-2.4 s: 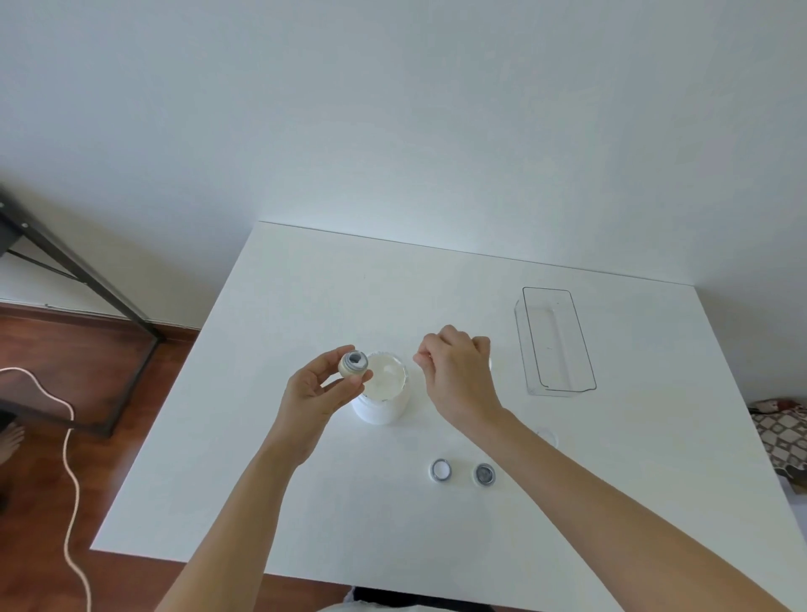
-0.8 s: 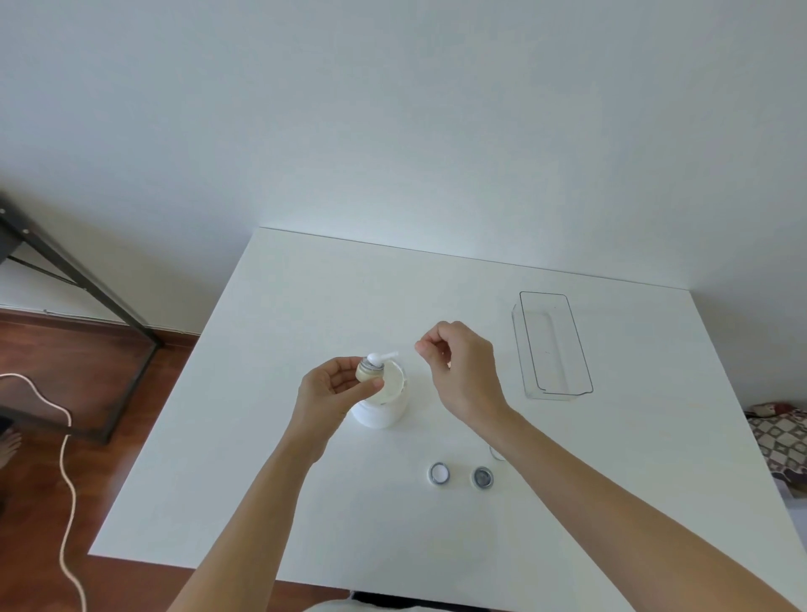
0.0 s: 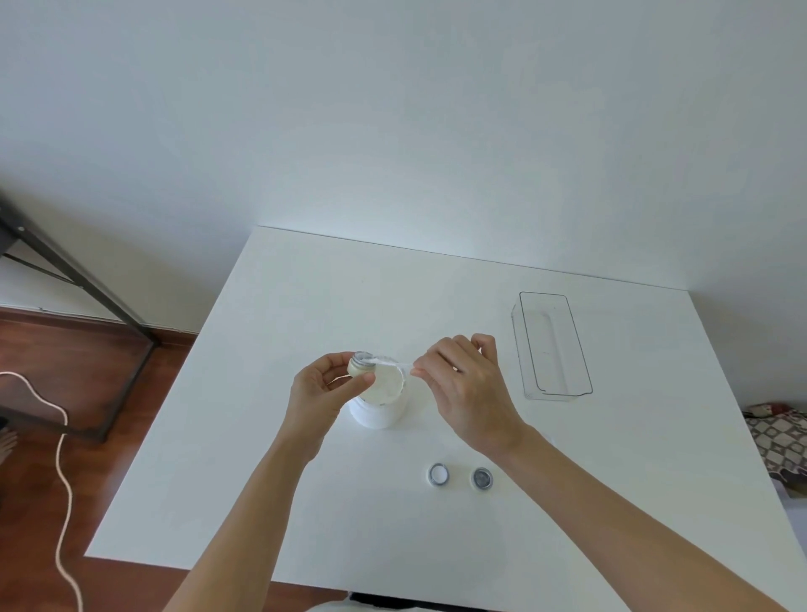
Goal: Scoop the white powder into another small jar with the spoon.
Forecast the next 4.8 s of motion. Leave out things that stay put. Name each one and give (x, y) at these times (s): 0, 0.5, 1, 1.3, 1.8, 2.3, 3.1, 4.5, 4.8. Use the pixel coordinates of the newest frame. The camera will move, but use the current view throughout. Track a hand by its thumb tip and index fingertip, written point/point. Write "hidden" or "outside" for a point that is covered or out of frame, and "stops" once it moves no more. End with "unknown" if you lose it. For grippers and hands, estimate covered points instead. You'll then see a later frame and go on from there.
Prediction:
small white plastic spoon: (390, 363) (393, 365) (388, 381) (399, 373) (394, 340) (391, 359) (383, 374) (385, 348) (389, 356)
small jar with silver rim: (361, 365) (345, 366) (339, 368) (340, 370) (368, 364) (368, 357) (347, 364) (365, 358) (363, 355)
left hand: (371, 379)/(364, 360) (353, 380)/(349, 360) (341, 387)/(340, 364) (353, 386)/(343, 363) (374, 378)/(370, 356) (375, 369)/(373, 350) (353, 381)/(347, 356) (373, 369)/(371, 351) (369, 366)/(369, 350)
right hand: (425, 354)/(429, 369) (406, 349)/(414, 358) (398, 365)/(403, 378) (424, 360)/(435, 378) (423, 334)/(427, 346) (418, 344)/(429, 363) (394, 353)/(396, 361) (414, 338)/(418, 351) (421, 346)/(426, 364)

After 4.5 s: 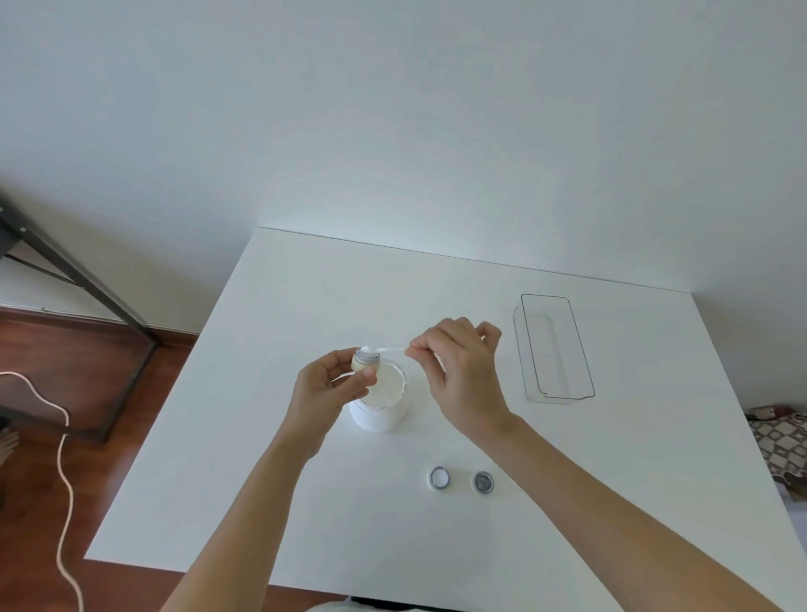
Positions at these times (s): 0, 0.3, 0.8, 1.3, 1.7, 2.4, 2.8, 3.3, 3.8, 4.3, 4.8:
small white plastic spoon: (386, 351) (390, 360) (413, 359) (392, 381) (416, 358) (396, 362) (419, 349) (410, 354) (410, 360) (421, 351) (415, 354)
small jar with silver rim: (366, 361) (363, 358) (352, 366) (341, 369) (363, 369) (368, 362) (374, 366) (379, 371) stops
left hand: (373, 372)/(372, 354) (370, 369)/(370, 353) (361, 383)/(356, 360) (343, 381)/(341, 363) (371, 386)/(365, 362) (368, 368)/(376, 358) (378, 383)/(376, 355) (382, 384)/(387, 357) (376, 381)/(390, 363) (380, 393)/(387, 365) (381, 390)/(390, 364)
right hand: (415, 342)/(419, 354) (422, 349)/(428, 367) (437, 349)/(438, 361) (411, 365)/(416, 380) (442, 353)/(447, 372) (433, 357)/(433, 373) (451, 341)/(453, 362) (443, 339)/(448, 360) (438, 338)/(439, 351) (450, 336)/(455, 351) (445, 333)/(446, 345)

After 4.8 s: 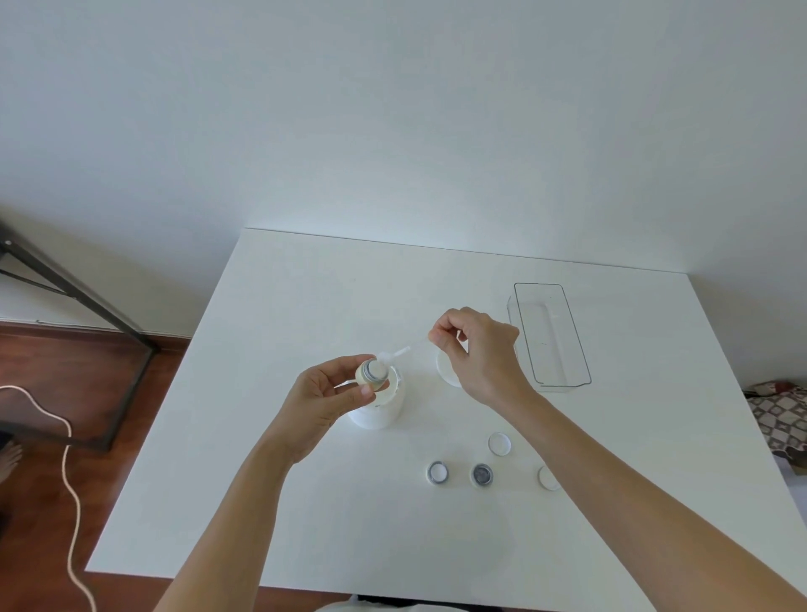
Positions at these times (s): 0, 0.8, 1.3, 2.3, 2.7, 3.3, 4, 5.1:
small white plastic spoon: (405, 351) (407, 351) (395, 387) (417, 347) (401, 359) (403, 355) (402, 363) (424, 382)
small jar with silver rim: (372, 374) (354, 366) (328, 378) (352, 377) (362, 376) (365, 377) (361, 371) (373, 406)
left hand: (372, 390)/(380, 362) (363, 389)/(349, 364) (338, 397)/(324, 376) (355, 398)/(351, 369) (369, 398)/(362, 365) (370, 399)/(367, 367) (373, 392)/(355, 367) (382, 427)/(373, 399)
right hand: (435, 328)/(436, 341) (437, 345)/(439, 363) (433, 374)/(407, 379) (449, 336)/(441, 345) (433, 347)/(423, 356) (437, 334)/(426, 342) (434, 348)/(424, 356) (455, 386)/(448, 384)

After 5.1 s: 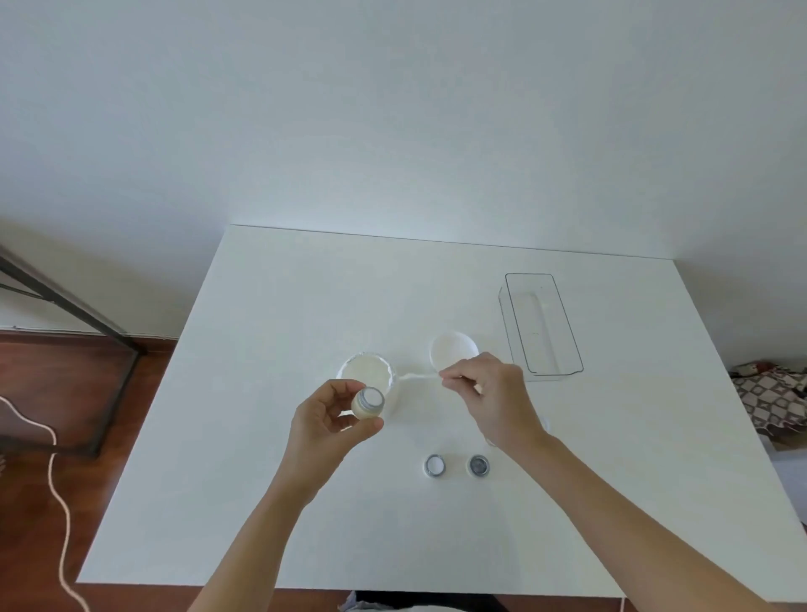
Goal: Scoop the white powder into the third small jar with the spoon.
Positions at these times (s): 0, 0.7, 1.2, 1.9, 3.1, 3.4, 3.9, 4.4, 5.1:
small white plastic spoon: (419, 376) (551, 387) (535, 382) (525, 393) (369, 373) (370, 377) (382, 353) stops
small jar with silver rim: (368, 403) (447, 426) stops
small jar with silver rim: (478, 466) (478, 466) (478, 466) (481, 465) (337, 444) (327, 435) (332, 394) (352, 362) (355, 356)
left hand: (378, 423)/(368, 395) (453, 439)/(446, 416) (468, 443)/(456, 447) (483, 477)/(474, 446) (351, 464)/(330, 435) (340, 454)/(324, 433) (345, 409)/(329, 392) (366, 379)/(348, 358) (368, 373)/(351, 352)
right hand: (450, 379)/(443, 377) (578, 398)/(579, 395) (563, 387)/(564, 384) (551, 390)/(550, 379) (391, 353)/(389, 367) (387, 360)/(394, 367) (404, 334)/(410, 344) (398, 320)/(402, 337) (406, 339)/(408, 349)

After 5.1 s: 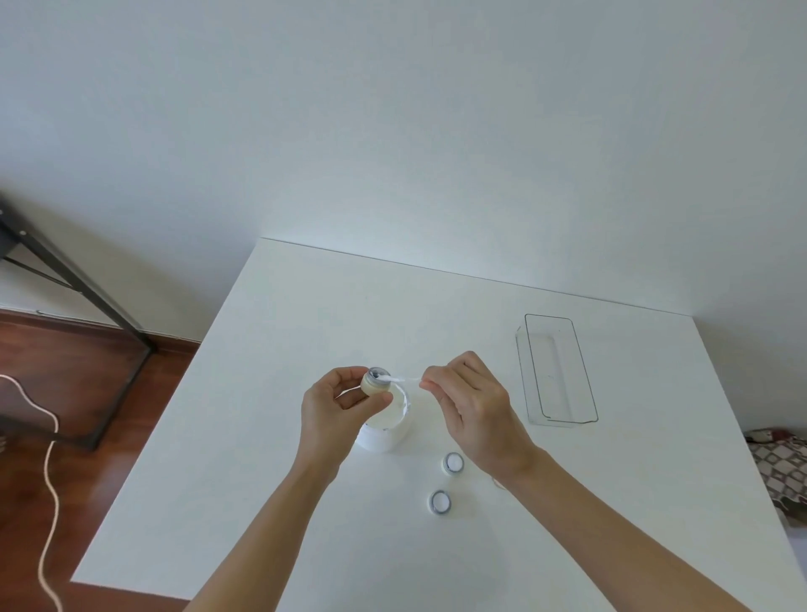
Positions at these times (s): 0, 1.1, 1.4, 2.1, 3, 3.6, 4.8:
small white plastic spoon: (401, 380) (381, 404) (395, 393) (387, 374) (396, 378) (389, 406) (387, 388)
small jar with silver rim: (376, 382) (331, 406) (339, 404) (367, 389) (342, 393) (339, 404) (364, 390)
left hand: (386, 400)/(371, 377) (344, 422)/(331, 398) (350, 421)/(337, 399) (379, 405)/(364, 385) (354, 409)/(343, 386) (340, 418)/(340, 395) (369, 402)/(372, 381)
right hand: (432, 372)/(431, 382) (390, 380)/(400, 392) (419, 371)/(434, 391) (408, 354)/(414, 365) (419, 366)/(429, 377) (400, 381)/(408, 396) (412, 368)/(424, 384)

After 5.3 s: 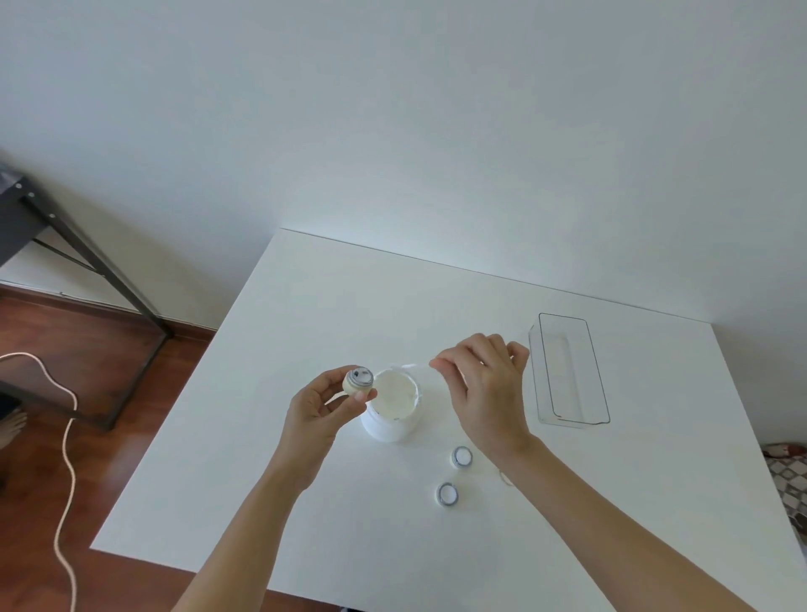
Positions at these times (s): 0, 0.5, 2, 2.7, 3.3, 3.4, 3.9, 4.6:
small white plastic spoon: (412, 366) (393, 396) (401, 373) (392, 387) (422, 377) (426, 368) (409, 356) (417, 361)
small jar with silver rim: (357, 382) (348, 390) (375, 375) (356, 387) (356, 385) (363, 384) (384, 374) (368, 371)
left hand: (366, 393)/(365, 373) (348, 403)/(349, 382) (379, 386)/(381, 368) (356, 403)/(357, 375) (358, 402)/(359, 377) (367, 400)/(366, 376) (391, 382)/(393, 365) (377, 385)/(372, 363)
right hand: (443, 350)/(443, 362) (400, 377)/(408, 386) (428, 355)/(440, 372) (405, 378)/(411, 387) (447, 359)/(455, 380) (455, 351)/(463, 375) (437, 341)/(440, 356) (450, 355)/(451, 372)

